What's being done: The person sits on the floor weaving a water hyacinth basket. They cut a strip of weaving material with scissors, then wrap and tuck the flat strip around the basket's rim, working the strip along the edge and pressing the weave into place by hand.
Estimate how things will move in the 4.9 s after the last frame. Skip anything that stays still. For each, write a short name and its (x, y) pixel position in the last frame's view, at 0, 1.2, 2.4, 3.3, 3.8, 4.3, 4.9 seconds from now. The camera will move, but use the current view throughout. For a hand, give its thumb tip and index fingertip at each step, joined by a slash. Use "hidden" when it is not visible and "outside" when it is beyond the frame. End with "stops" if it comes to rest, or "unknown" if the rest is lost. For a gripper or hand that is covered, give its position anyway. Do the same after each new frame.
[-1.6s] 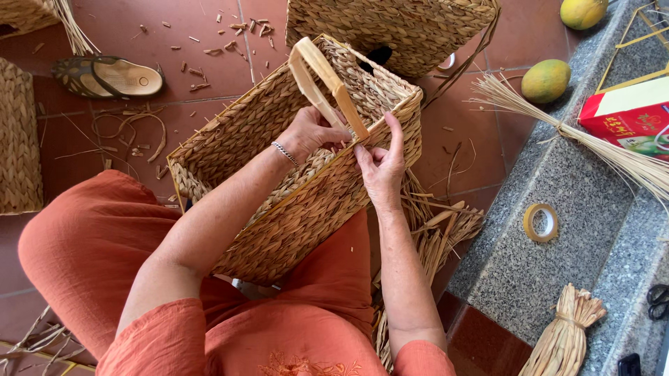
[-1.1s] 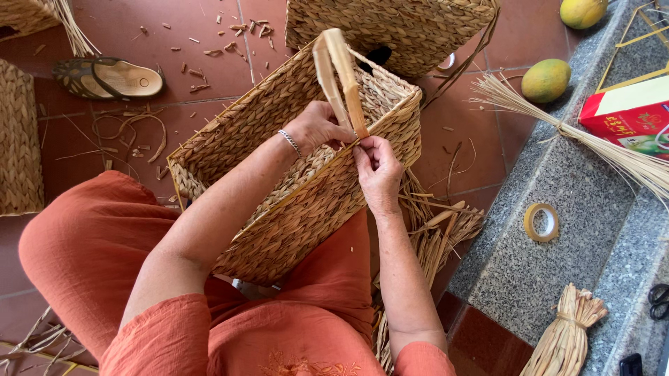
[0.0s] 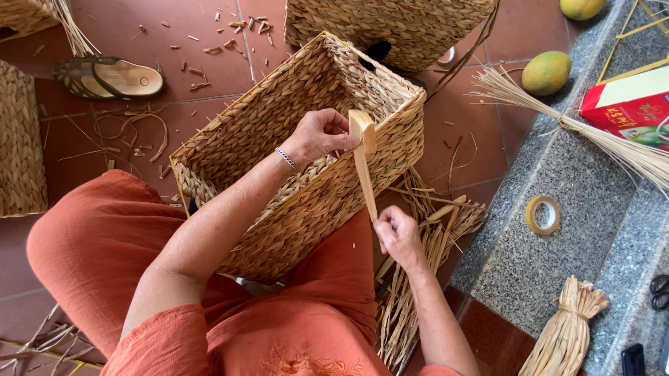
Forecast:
flat water hyacinth strip: (360, 146) (351, 204) (298, 92) (278, 86) (286, 67) (305, 57) (308, 55)
left hand: (356, 141)/(349, 131) (345, 146)/(338, 144) (315, 95)/(318, 103) (241, 74)/(232, 82) (327, 125)/(327, 125) (341, 142)/(339, 131) (344, 141)/(344, 133)
right hand: (380, 225)/(379, 228) (345, 186)/(345, 202) (358, 127)/(354, 120) (348, 153)/(360, 116) (349, 152)/(368, 114) (349, 152)/(359, 150) (349, 154)/(356, 147)

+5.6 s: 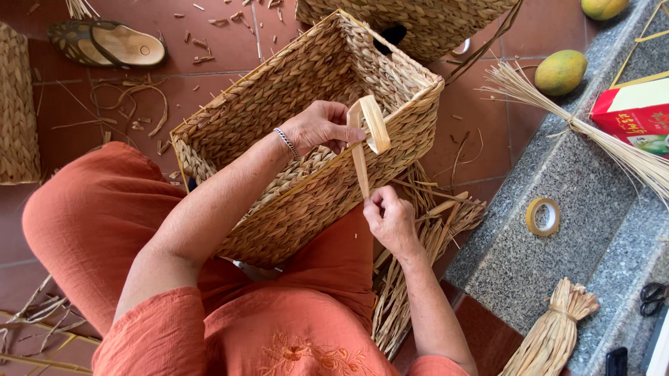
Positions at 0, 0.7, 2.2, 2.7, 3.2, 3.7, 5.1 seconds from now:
flat water hyacinth strip: (358, 113) (364, 204) (345, 220) (342, 213) (310, 81) (303, 65) (336, 63)
left hand: (362, 138)/(355, 131) (359, 137)/(360, 132) (337, 155)/(341, 143) (353, 147)/(345, 139) (329, 90)/(329, 93) (297, 76)/(294, 38) (352, 138)/(353, 127)
right hand: (370, 201)/(374, 202) (379, 272)/(380, 271) (346, 176)/(344, 193) (366, 158)/(351, 173) (356, 140)/(357, 122) (353, 150)/(360, 126) (355, 151)/(375, 125)

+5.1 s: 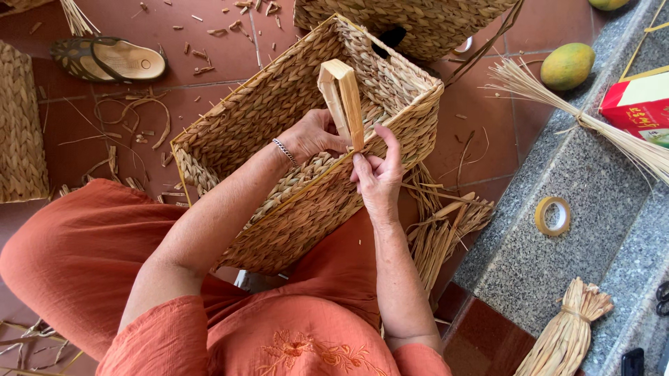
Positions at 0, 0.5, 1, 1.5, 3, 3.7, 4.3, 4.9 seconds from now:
flat water hyacinth strip: (333, 69) (331, 70) (345, 83) (355, 154) (351, 225) (275, 107) (289, 101) (294, 88)
left hand: (353, 144)/(354, 132) (346, 145)/(351, 132) (346, 164)/(340, 147) (342, 166)/(344, 152) (340, 161)/(345, 149) (324, 124)/(332, 131) (284, 99)/(268, 64) (297, 99)/(313, 119)
right hand: (356, 157)/(376, 130) (352, 160)/(358, 157) (369, 175)/(367, 178) (374, 237)/(375, 240) (349, 186)/(352, 199) (352, 144)/(353, 139) (347, 155)/(356, 123) (349, 156)/(359, 120)

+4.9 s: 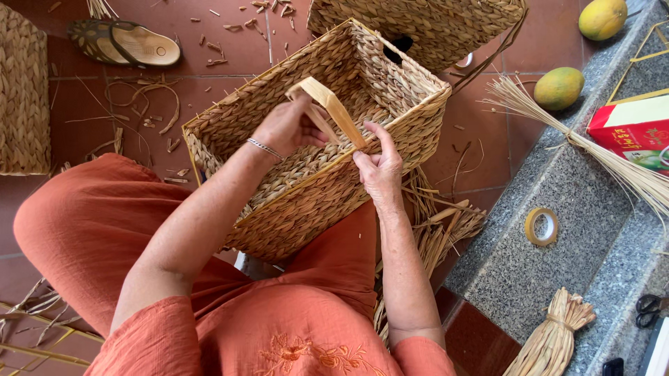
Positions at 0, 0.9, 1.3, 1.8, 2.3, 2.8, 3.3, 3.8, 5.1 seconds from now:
flat water hyacinth strip: (308, 86) (342, 78) (330, 98) (350, 130) (355, 214) (346, 216) (335, 225) (342, 233) (296, 109)
left hand: (310, 96)/(323, 117) (349, 147)/(350, 134) (353, 146)/(353, 137) (346, 162)/(337, 156) (347, 159)/(335, 154) (348, 159)/(353, 144) (339, 172)/(344, 153) (337, 170)/(341, 149) (278, 106)/(275, 87)
right hand: (356, 154)/(368, 121) (353, 155)/(361, 152) (353, 159)/(360, 157) (360, 205)/(361, 207) (362, 286)/(365, 288) (347, 269)/(351, 250) (336, 202)/(337, 214) (344, 212)/(340, 225) (345, 163)/(356, 136)

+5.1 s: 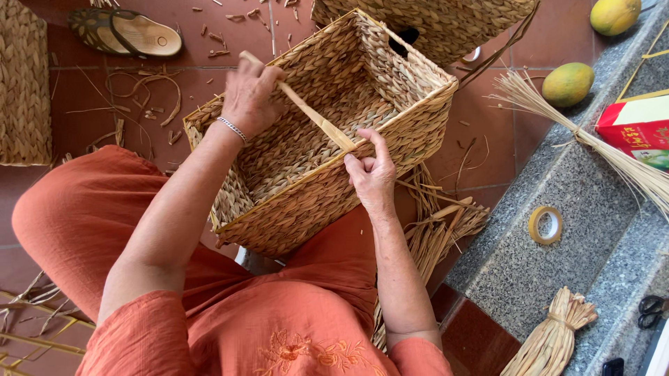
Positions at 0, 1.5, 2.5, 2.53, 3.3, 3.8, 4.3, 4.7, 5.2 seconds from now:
flat water hyacinth strip: (299, 101) (321, 100) (341, 136) (342, 137) (346, 224) (343, 221) (336, 222) (304, 210) (292, 113)
left hand: (281, 99)/(278, 78) (344, 151)/(345, 137) (333, 167)/(320, 164) (333, 167)/(320, 166) (328, 166)/(339, 146) (342, 155)/(336, 149) (343, 159)/(337, 154) (328, 168)/(336, 148) (291, 111)/(285, 106)
right hand: (348, 158)/(360, 130) (347, 159)/(353, 155) (354, 193)/(357, 197) (354, 196)/(357, 201) (350, 296)/(355, 300) (339, 194)/(343, 207) (332, 203)/(336, 212) (322, 217)/(327, 225) (342, 153)/(346, 142)

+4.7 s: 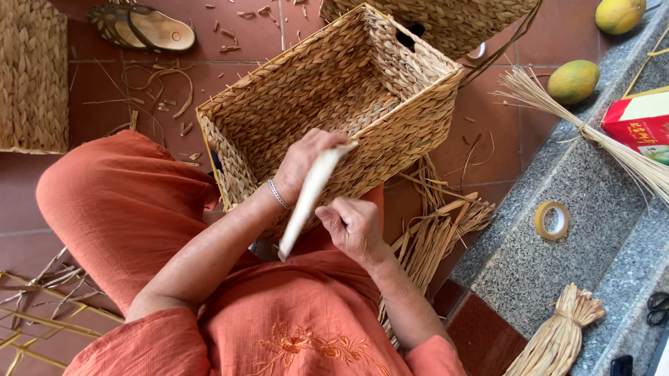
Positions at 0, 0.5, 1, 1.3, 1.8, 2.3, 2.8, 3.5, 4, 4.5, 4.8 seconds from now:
flat water hyacinth strip: (309, 196) (299, 101) (300, 110) (305, 99) (318, 107) (319, 112) (346, 187) (365, 178) (349, 189) (334, 166) (299, 96)
left hand: (334, 155)/(342, 135) (298, 100)/(292, 96) (288, 102)/(283, 91) (309, 104)/(315, 115) (336, 145)/(337, 131) (339, 146)/(342, 140) (333, 159)/(329, 134) (342, 131)/(331, 132) (341, 143)/(337, 134) (346, 129)/(348, 119) (331, 110)/(331, 105)
right hand: (328, 202)/(333, 211) (348, 141)/(352, 130) (345, 155)/(358, 122) (345, 156)/(357, 124) (344, 157)/(372, 123) (346, 160)/(350, 165) (358, 230)/(359, 238) (363, 175)/(360, 185) (345, 189)/(341, 203) (360, 169)/(346, 180) (355, 127)/(360, 108)

